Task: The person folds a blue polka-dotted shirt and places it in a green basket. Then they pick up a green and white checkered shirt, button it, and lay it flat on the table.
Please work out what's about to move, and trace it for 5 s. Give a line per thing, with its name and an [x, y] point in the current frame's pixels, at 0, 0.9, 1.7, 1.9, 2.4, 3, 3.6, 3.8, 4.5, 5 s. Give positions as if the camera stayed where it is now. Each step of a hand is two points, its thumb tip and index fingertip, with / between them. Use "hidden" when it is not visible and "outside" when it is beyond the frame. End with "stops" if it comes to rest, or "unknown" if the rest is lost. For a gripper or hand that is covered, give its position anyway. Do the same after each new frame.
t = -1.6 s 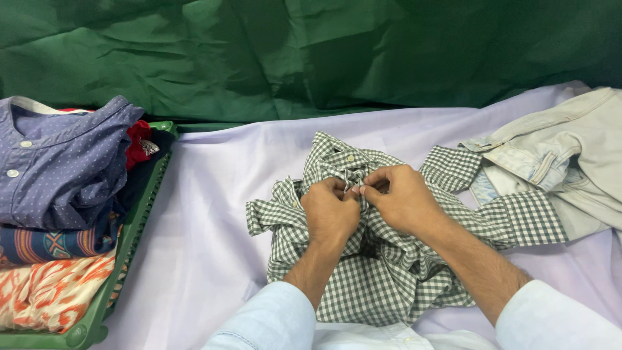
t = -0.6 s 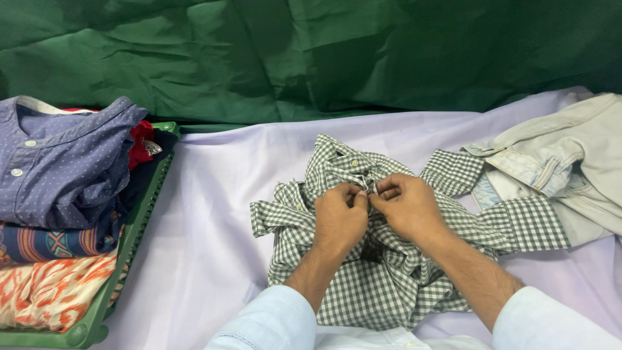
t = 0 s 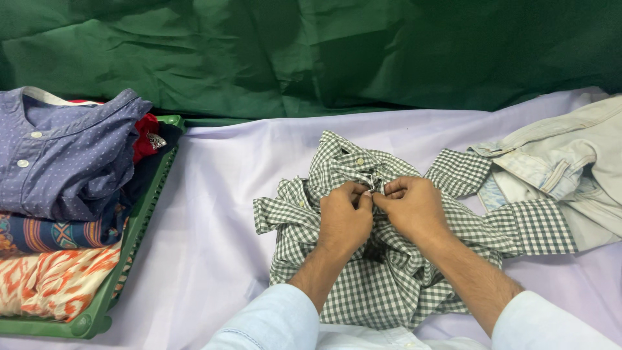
left hand: [366, 194]/[367, 193] [372, 197]/[365, 197] [374, 197]/[368, 204] [373, 197]/[365, 204] [362, 197]/[353, 189] [316, 183]/[312, 182] [338, 180]/[328, 183] [308, 152]/[323, 158] [386, 181]/[370, 211] [367, 187]/[350, 193]
right hand: [375, 198]/[384, 199] [377, 200]/[381, 196] [380, 199]/[378, 195] [382, 200]/[380, 195] [396, 172]/[404, 169] [432, 171]/[439, 169] [427, 147]/[429, 163] [395, 165]/[390, 179] [377, 173]/[384, 177] [371, 187]/[375, 184]

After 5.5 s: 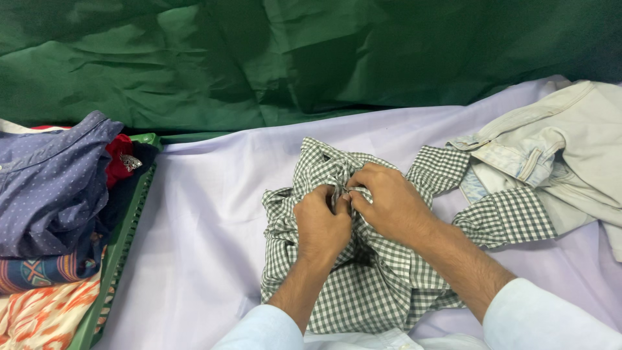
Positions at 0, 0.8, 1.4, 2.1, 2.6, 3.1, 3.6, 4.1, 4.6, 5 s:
green and white checkered shirt: [367, 243] [360, 238] [354, 229] [365, 241] [362, 248] [362, 249] [371, 242] [367, 245] [367, 244] [376, 239]
left hand: [344, 197]/[340, 198] [344, 195]/[341, 199] [344, 196]/[344, 210] [351, 210]/[338, 204] [345, 200]/[339, 201] [344, 199]/[333, 196] [335, 202]/[325, 193] [348, 208]/[338, 187] [338, 202]/[333, 192] [293, 205]/[297, 178]
right hand: [353, 195]/[354, 190] [349, 202]/[348, 190] [345, 199]/[348, 196] [353, 212]/[351, 208] [353, 199]/[354, 195] [352, 204]/[351, 201] [397, 155]/[406, 157] [349, 200]/[352, 200] [353, 183]/[351, 195] [422, 149]/[416, 168]

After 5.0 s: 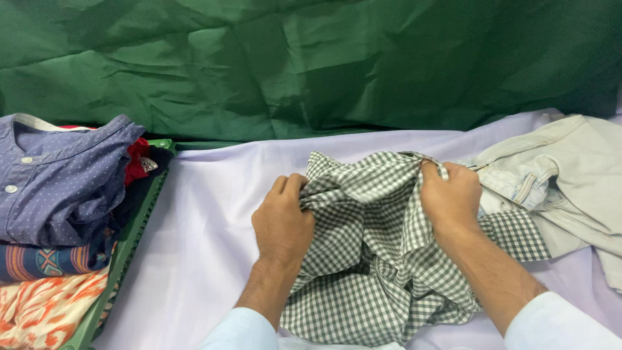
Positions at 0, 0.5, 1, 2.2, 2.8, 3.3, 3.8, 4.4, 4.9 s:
left hand: [299, 210]/[305, 184] [334, 226]/[328, 204] [320, 197]/[315, 207] [313, 202]/[307, 207] [333, 174]/[334, 174] [364, 213]/[351, 208] [369, 239]/[354, 212] [343, 210]/[339, 196] [308, 200]/[318, 221]
right hand: [425, 164]/[419, 182] [424, 162]/[407, 169] [385, 206]/[381, 206] [418, 140]/[413, 138] [390, 185]/[390, 174] [382, 204]/[384, 190] [405, 153]/[394, 148] [383, 171]/[382, 170] [378, 183]/[401, 174]

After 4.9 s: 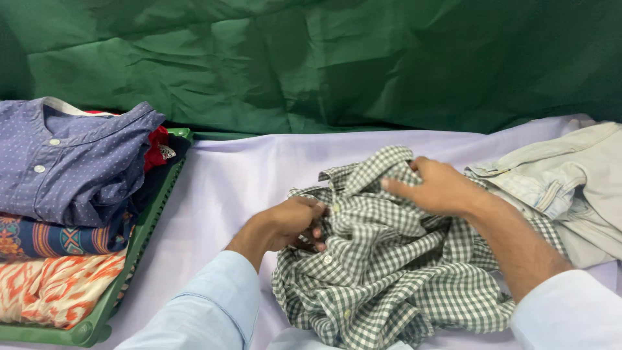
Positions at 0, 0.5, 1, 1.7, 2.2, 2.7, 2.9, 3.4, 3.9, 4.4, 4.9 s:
green and white checkered shirt: [389, 253] [393, 242] [403, 248] [402, 246] [400, 248] [402, 247] [404, 244] [404, 244] [402, 234] [395, 231] [390, 254]
left hand: [322, 194]/[330, 216] [365, 165]/[359, 141] [392, 187]/[385, 181] [403, 177]/[407, 177] [393, 183]/[382, 177] [390, 183]/[389, 182] [374, 169]/[392, 175] [378, 172]/[389, 173] [340, 160]/[333, 154] [317, 128]/[308, 129] [298, 174]/[289, 182]
right hand: [393, 181]/[417, 173] [422, 125]/[395, 126] [433, 135]/[403, 134] [415, 135]/[386, 139] [421, 143]/[390, 144] [421, 136]/[395, 145] [418, 138]/[390, 143] [412, 140]/[386, 149] [451, 125]/[424, 124] [465, 147]/[462, 137] [429, 191]/[432, 203]

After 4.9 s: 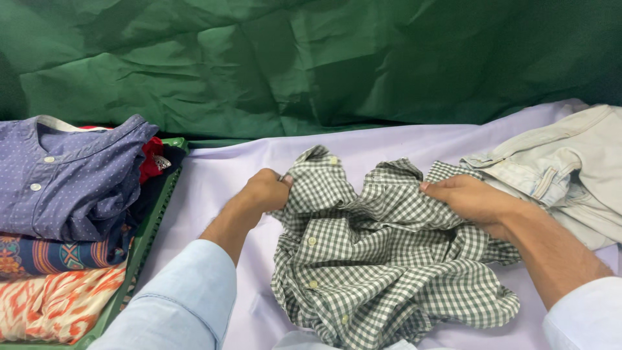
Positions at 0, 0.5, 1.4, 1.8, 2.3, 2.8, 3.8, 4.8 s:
green and white checkered shirt: [387, 253] [396, 195] [390, 170] [388, 240] [390, 227] [357, 180] [331, 170] [331, 205]
left hand: [292, 178]/[285, 187] [278, 90]/[290, 69] [230, 17]/[228, 8] [293, 203]/[294, 183] [291, 154]/[290, 157] [267, 141]/[260, 149] [222, 163]/[216, 167] [150, 209]/[143, 217]
right hand: [422, 188]/[426, 200] [518, 53]/[514, 59] [553, 59]/[544, 57] [455, 220]/[440, 165] [455, 159]/[457, 144] [375, 182]/[377, 171] [347, 203]/[324, 185] [522, 160]/[515, 162]

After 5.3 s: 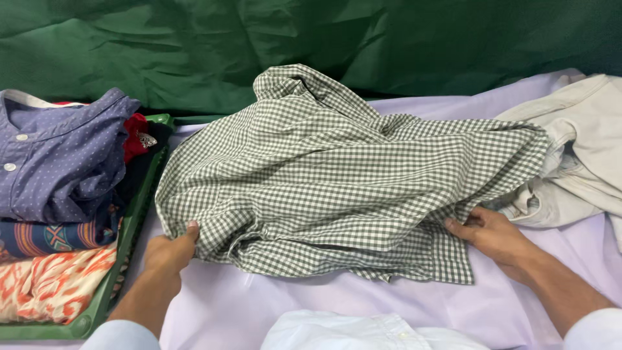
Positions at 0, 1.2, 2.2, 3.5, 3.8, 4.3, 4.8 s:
green and white checkered shirt: [335, 183] [343, 177] [335, 170] [358, 203] [359, 199] [351, 183] [348, 182]
left hand: [195, 227]/[176, 245] [219, 180]/[209, 181] [192, 165]/[191, 176] [280, 99]/[260, 86] [296, 122]/[262, 99] [172, 66]/[165, 58] [217, 78]/[208, 73]
right hand: [450, 223]/[453, 224] [452, 235]/[455, 210] [507, 169]/[498, 159] [449, 125]/[461, 107] [424, 135]/[440, 122] [485, 85]/[500, 85] [455, 140]/[473, 148]

